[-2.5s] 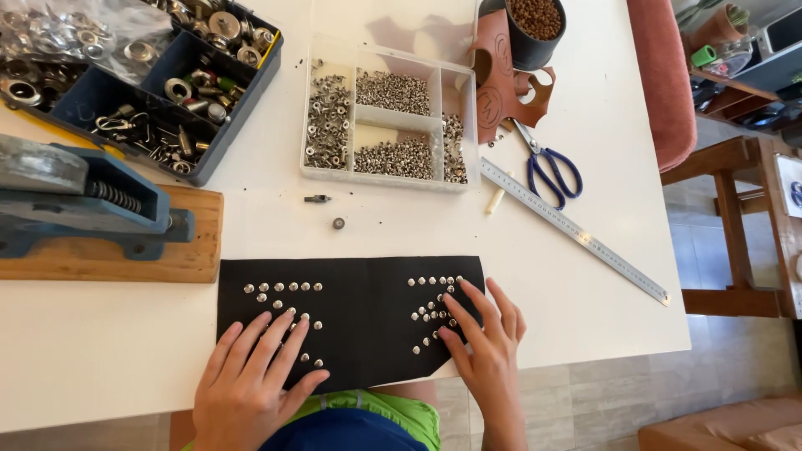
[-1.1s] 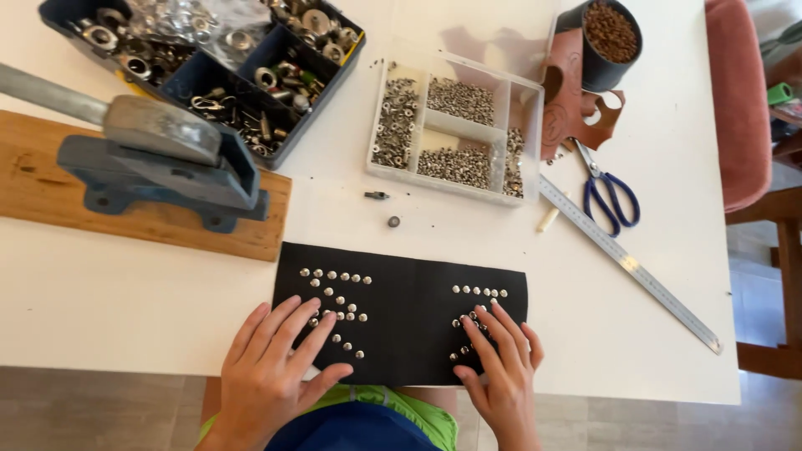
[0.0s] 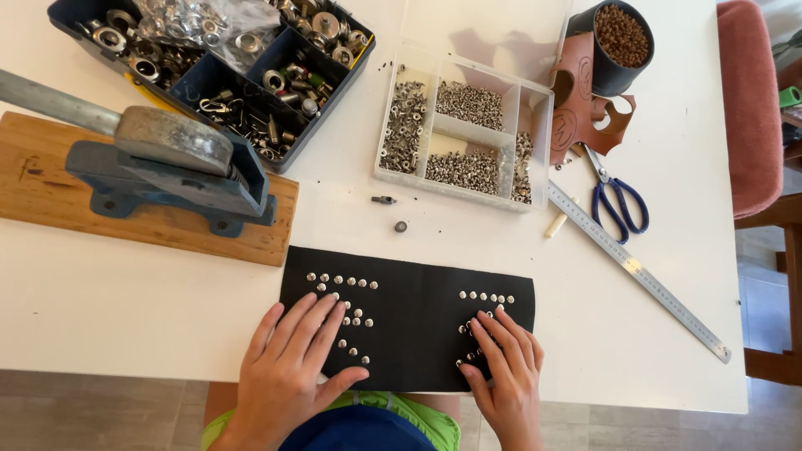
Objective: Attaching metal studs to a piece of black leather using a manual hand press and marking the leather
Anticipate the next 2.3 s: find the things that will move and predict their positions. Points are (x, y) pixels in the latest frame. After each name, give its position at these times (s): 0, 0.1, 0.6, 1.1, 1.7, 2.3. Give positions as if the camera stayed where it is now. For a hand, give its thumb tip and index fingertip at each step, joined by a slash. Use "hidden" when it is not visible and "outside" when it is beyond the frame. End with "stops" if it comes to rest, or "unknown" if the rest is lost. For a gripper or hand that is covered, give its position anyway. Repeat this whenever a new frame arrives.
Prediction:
black studded leather piece: (409, 323) (409, 323) (407, 335) (413, 347) stops
left hand: (369, 369)/(340, 305) (365, 364)/(336, 300) (366, 394)/(372, 371) (373, 416)/(379, 401) (370, 418)/(380, 402) (378, 408)/(382, 396)
right hand: (466, 361)/(473, 324) (467, 360)/(473, 324) (519, 353)/(562, 321) (536, 360)/(566, 331) (532, 361)/(559, 334) (545, 319)/(554, 294)

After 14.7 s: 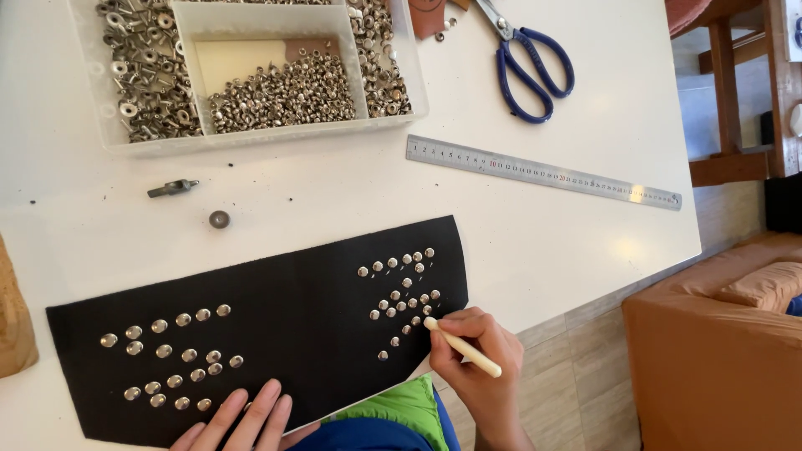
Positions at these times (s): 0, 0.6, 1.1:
cream marking pen: (464, 347) (453, 360) (444, 372)
right hand: (433, 329)/(447, 329) (420, 342)/(434, 343) (410, 356)/(422, 354)

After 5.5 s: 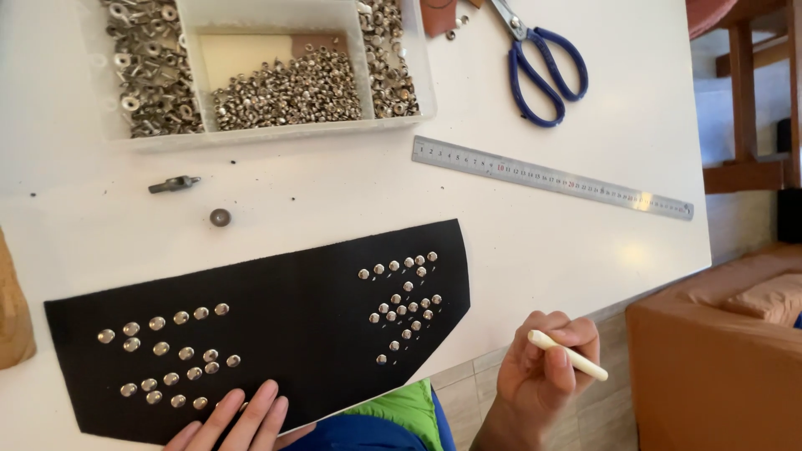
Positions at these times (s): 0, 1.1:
cream marking pen: (568, 356) (464, 335)
right hand: (555, 344)/(550, 342) (432, 319)/(444, 320)

